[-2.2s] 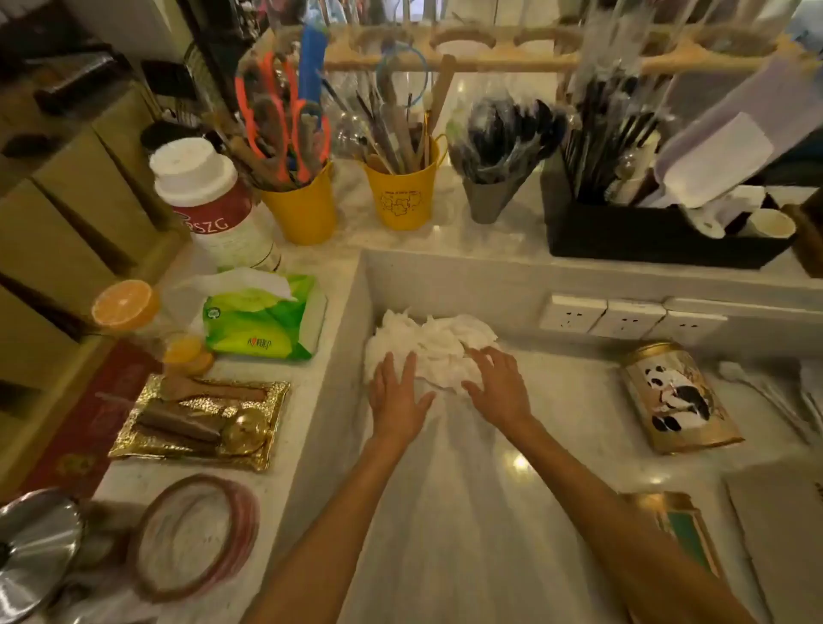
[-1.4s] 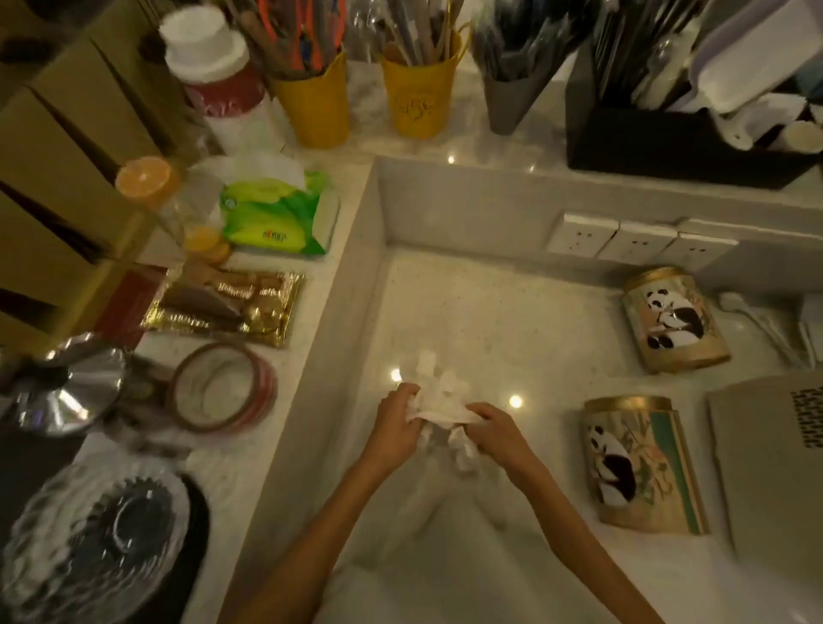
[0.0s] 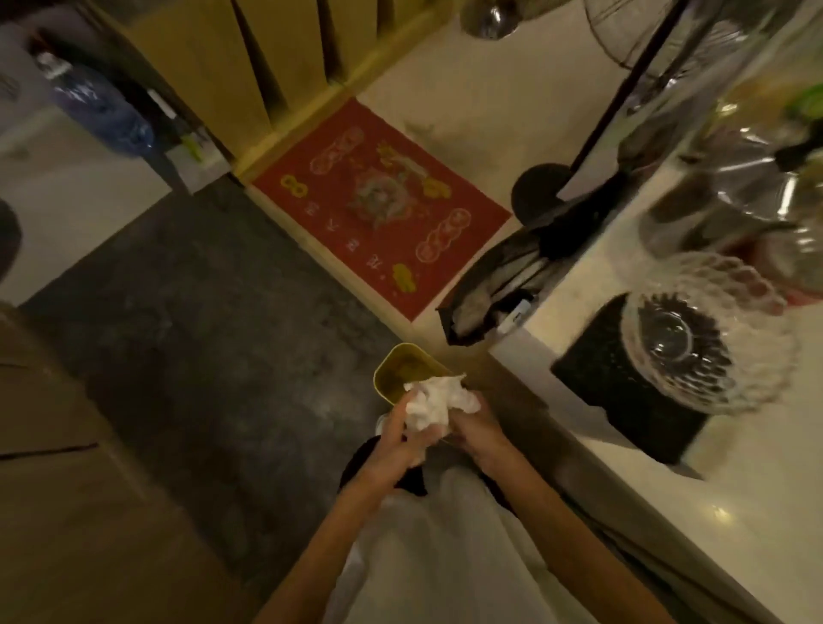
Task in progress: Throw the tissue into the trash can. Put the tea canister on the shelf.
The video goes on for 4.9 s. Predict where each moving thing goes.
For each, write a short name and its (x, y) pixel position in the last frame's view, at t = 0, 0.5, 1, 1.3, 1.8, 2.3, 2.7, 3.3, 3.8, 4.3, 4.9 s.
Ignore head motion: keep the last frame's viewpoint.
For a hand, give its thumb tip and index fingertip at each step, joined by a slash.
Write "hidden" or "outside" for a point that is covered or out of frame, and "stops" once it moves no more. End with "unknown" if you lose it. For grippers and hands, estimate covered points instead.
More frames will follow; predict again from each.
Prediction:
crumpled white tissue: (438, 401) (411, 382) (431, 396) (423, 391) (423, 391) (423, 391) (423, 391) (423, 391) (423, 391) hidden hidden
left hand: (444, 434)/(431, 402) (402, 384)/(402, 373) (415, 400)/(414, 380) (387, 388)/(393, 375) (417, 449)/(421, 436) outside outside outside outside outside unknown
right hand: (447, 418)/(453, 396) (398, 384)/(406, 375) (428, 407)/(429, 390) (410, 382)/(412, 379) (470, 475)/(469, 468) outside outside outside outside outside unknown

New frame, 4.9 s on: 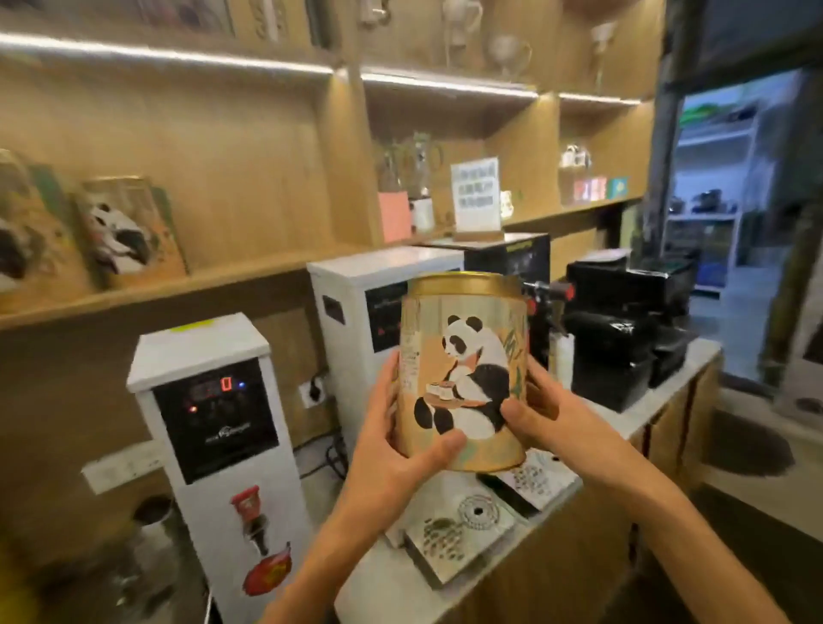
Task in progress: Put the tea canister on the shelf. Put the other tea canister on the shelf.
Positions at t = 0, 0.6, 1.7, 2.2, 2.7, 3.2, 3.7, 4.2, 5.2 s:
gold panda tea canister with green stripe: (463, 373) (287, 186) (230, 239) (230, 238) stops
left hand: (467, 440)/(405, 348) (298, 216)/(248, 166) (233, 259)/(208, 246) (238, 263)/(208, 247) (232, 263)/(202, 247) (224, 281)/(226, 274) (178, 461)/(161, 463) unknown
right hand: (502, 403)/(505, 336) (303, 221)/(302, 203) (237, 258)/(253, 234) (244, 257)/(253, 234) (245, 259)/(253, 236) (257, 273)/(260, 270) (271, 418)/(260, 426) unknown

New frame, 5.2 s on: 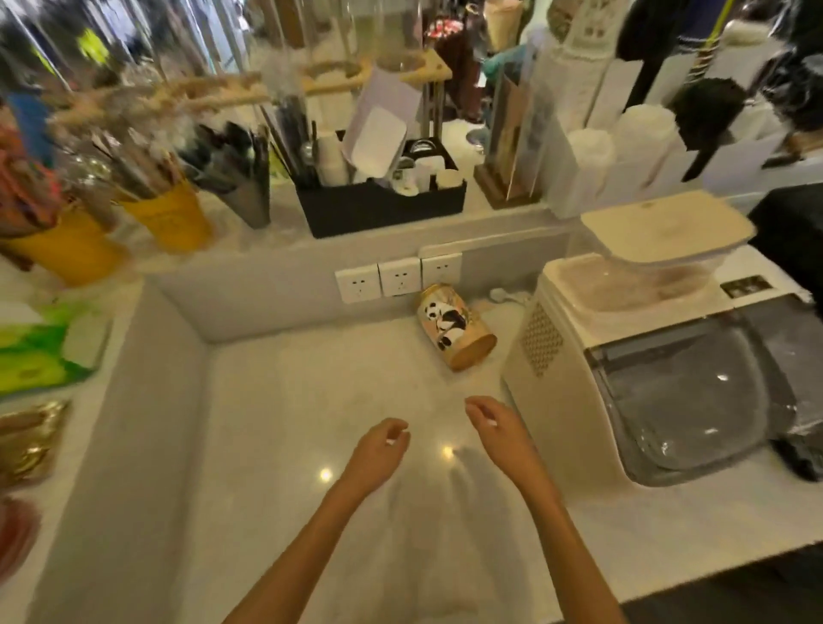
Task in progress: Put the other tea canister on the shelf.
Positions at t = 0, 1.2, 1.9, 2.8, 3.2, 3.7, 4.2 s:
small gold panda tea canister: (454, 327) outside hidden hidden hidden hidden hidden
left hand: (405, 437)/(407, 430) outside unknown
right hand: (468, 408)/(462, 405) outside unknown

